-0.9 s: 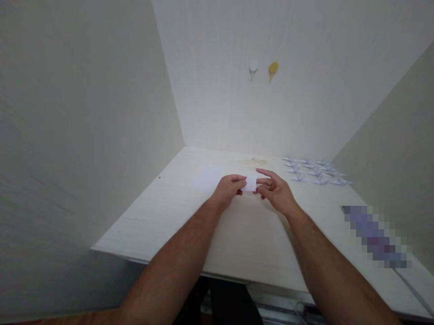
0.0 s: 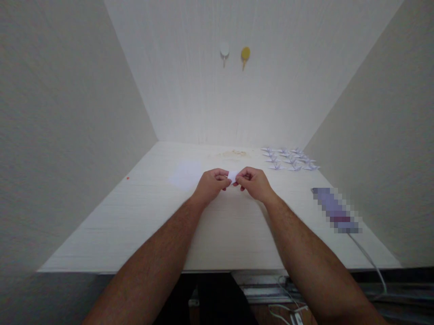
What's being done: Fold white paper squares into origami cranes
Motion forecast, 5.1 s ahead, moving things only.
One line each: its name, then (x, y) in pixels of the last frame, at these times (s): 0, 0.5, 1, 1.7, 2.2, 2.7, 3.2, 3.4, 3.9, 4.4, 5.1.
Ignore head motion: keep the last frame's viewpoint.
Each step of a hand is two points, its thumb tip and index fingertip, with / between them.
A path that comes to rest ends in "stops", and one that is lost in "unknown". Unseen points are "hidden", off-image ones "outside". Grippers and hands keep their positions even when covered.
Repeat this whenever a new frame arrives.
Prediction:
left hand: (233, 182)/(229, 177) (234, 183)/(233, 177) (236, 182)/(235, 178) (236, 184)/(231, 177) (234, 177)/(231, 174) (228, 174)/(224, 177) stops
right hand: (236, 178)/(238, 180) (239, 178)/(241, 179) (239, 177)/(242, 178) (237, 176)/(245, 171) (233, 177)/(235, 170) (233, 177)/(235, 169) (233, 177)/(231, 175) (234, 177)/(231, 176) (232, 179)/(228, 180) (232, 179)/(227, 179) (232, 175)/(234, 175)

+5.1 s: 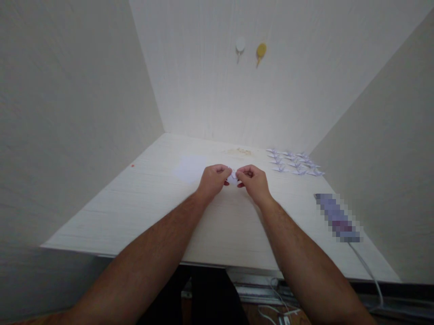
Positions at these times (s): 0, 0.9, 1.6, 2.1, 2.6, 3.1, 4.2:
right hand: (235, 173)/(238, 173) (233, 177)/(237, 180) (232, 178)/(237, 180) (232, 179)/(236, 182) (231, 179)/(233, 183) (233, 178)/(235, 182) (237, 179)/(239, 184)

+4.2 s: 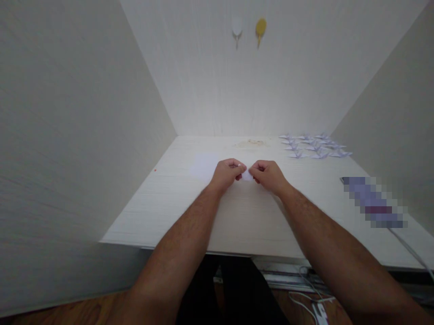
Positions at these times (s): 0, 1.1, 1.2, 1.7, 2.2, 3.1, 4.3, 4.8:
right hand: (250, 170)/(253, 175) (249, 168)/(250, 166) (248, 168)/(250, 166) (250, 168)/(249, 167) (251, 168)/(248, 168) (249, 166)/(250, 166) (250, 167)/(252, 171) (250, 167)/(253, 172)

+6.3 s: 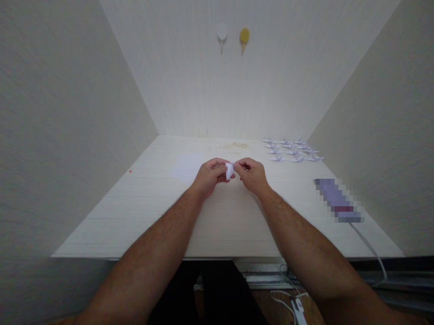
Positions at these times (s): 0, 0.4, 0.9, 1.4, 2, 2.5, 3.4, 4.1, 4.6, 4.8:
left hand: (230, 168)/(228, 165) (229, 167)/(227, 164) (229, 166)/(227, 163) (229, 167)/(226, 162) (231, 167)/(225, 164) (231, 168)/(228, 164) (230, 169)/(234, 166) (232, 170)/(234, 170) stops
right hand: (235, 166)/(234, 167) (234, 169)/(230, 167) (236, 169)/(232, 168) (229, 173)/(229, 170) (230, 173)/(230, 174) (231, 173)/(232, 176) (237, 167)/(238, 168) (238, 168)/(230, 167) (238, 169)/(232, 170) (238, 169)/(232, 164)

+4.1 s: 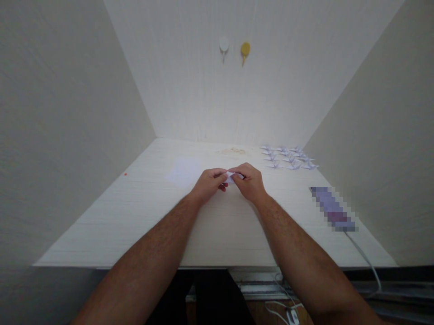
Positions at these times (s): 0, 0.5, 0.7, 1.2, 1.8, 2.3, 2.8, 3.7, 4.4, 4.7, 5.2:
left hand: (230, 176)/(232, 176) (230, 177)/(231, 179) (230, 175)/(231, 177) (230, 173)/(230, 174) (224, 178)/(229, 175) (224, 176)/(227, 174) (226, 174)/(228, 172) (228, 176)/(229, 167) stops
right hand: (235, 174)/(228, 173) (236, 175)/(229, 176) (236, 176)/(230, 170) (240, 174)/(235, 172) (234, 187)/(227, 186) (233, 181)/(231, 182) (234, 178)/(236, 173) (236, 173)/(237, 169) (232, 173)/(234, 170) (233, 170)/(236, 170) (236, 168)/(235, 168)

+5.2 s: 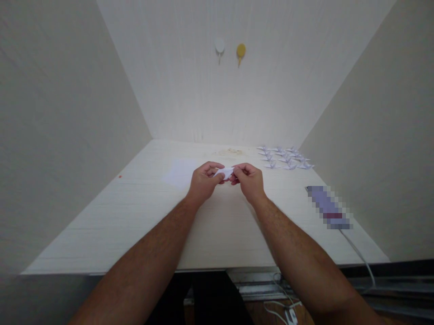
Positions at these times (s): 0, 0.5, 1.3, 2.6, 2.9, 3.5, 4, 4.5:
left hand: (227, 175)/(224, 168) (229, 177)/(225, 168) (226, 174)/(226, 172) (224, 172)/(220, 175) (225, 174)/(222, 173) (226, 176)/(224, 179) (223, 173)/(220, 176) (226, 174)/(223, 174)

